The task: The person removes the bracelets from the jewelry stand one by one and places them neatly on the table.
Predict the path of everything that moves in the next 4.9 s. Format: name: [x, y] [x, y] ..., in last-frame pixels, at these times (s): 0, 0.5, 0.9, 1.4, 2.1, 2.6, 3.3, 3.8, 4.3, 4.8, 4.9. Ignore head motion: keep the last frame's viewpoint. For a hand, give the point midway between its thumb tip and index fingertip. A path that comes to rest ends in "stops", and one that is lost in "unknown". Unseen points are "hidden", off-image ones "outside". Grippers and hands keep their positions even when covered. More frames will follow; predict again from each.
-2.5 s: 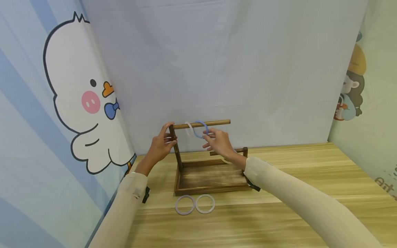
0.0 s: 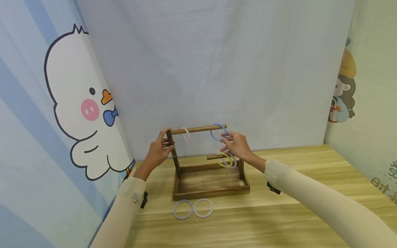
blue bracelet: [218, 132] [223, 131] [227, 131] [228, 137] [224, 145] [220, 152] [221, 166] [222, 175] [222, 186] [222, 194] [223, 195]
right hand: [218, 137] [221, 136] [225, 136] [227, 142] [223, 148] [221, 155] [223, 168] [223, 175] [223, 185] [224, 192] [224, 192]

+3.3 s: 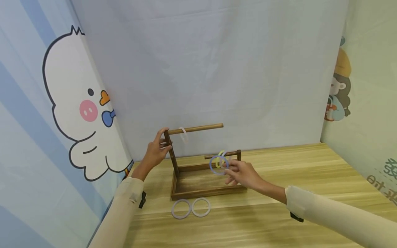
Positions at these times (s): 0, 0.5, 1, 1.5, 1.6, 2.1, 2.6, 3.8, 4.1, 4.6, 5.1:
blue bracelet: [219, 165] [220, 174] [220, 185] [220, 193] [221, 194] [221, 200] [219, 200] [216, 203] stops
right hand: [221, 167] [221, 174] [222, 184] [222, 190] [222, 191] [222, 195] stops

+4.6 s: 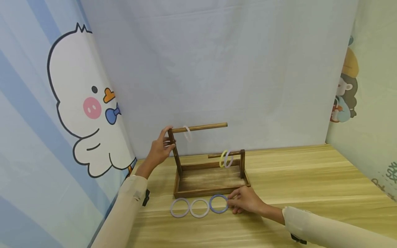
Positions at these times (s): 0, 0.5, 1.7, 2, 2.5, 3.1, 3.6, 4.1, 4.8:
right hand: [224, 196] [224, 196] [219, 189] [215, 186] [206, 177] [199, 161] [194, 152] [192, 146] [189, 138]

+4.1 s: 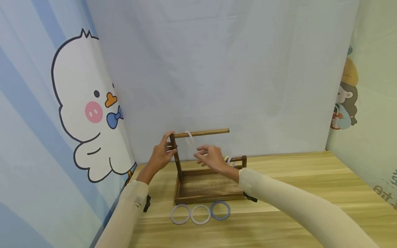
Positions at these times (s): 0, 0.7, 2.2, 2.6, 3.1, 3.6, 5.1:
pale pink bracelet: [190, 138] [190, 139] [196, 139] [200, 139] [206, 138] [213, 137] [232, 137]
right hand: [193, 151] [191, 143] [194, 144] [199, 143] [204, 143] [211, 143] [230, 141]

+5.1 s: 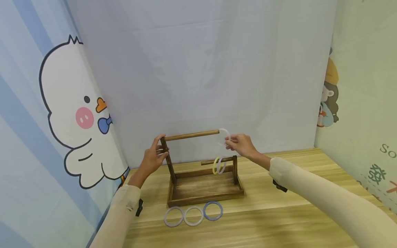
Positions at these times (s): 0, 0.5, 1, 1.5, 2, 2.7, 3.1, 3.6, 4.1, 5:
pale pink bracelet: [223, 137] [226, 143] [228, 143] [227, 150] [227, 168] [230, 189] [232, 198] [232, 202] stops
right hand: [221, 141] [225, 146] [227, 146] [227, 153] [227, 169] [230, 187] [231, 196] [231, 199] [231, 201] [234, 201]

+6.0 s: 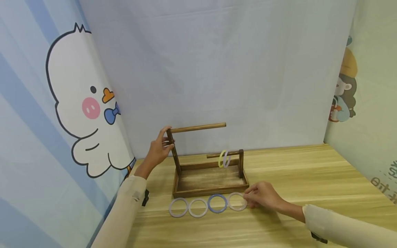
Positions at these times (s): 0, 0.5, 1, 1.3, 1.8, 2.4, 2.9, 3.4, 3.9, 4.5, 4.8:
yellow bracelet: [222, 158] [222, 158] [222, 158] [222, 158] [222, 159] [221, 159] [218, 160] [215, 161] [212, 161] [205, 167] [202, 176]
right hand: [239, 192] [231, 179] [222, 173] [219, 169] [218, 165] [215, 164] [217, 164] [215, 166] [212, 166] [207, 169] [205, 178]

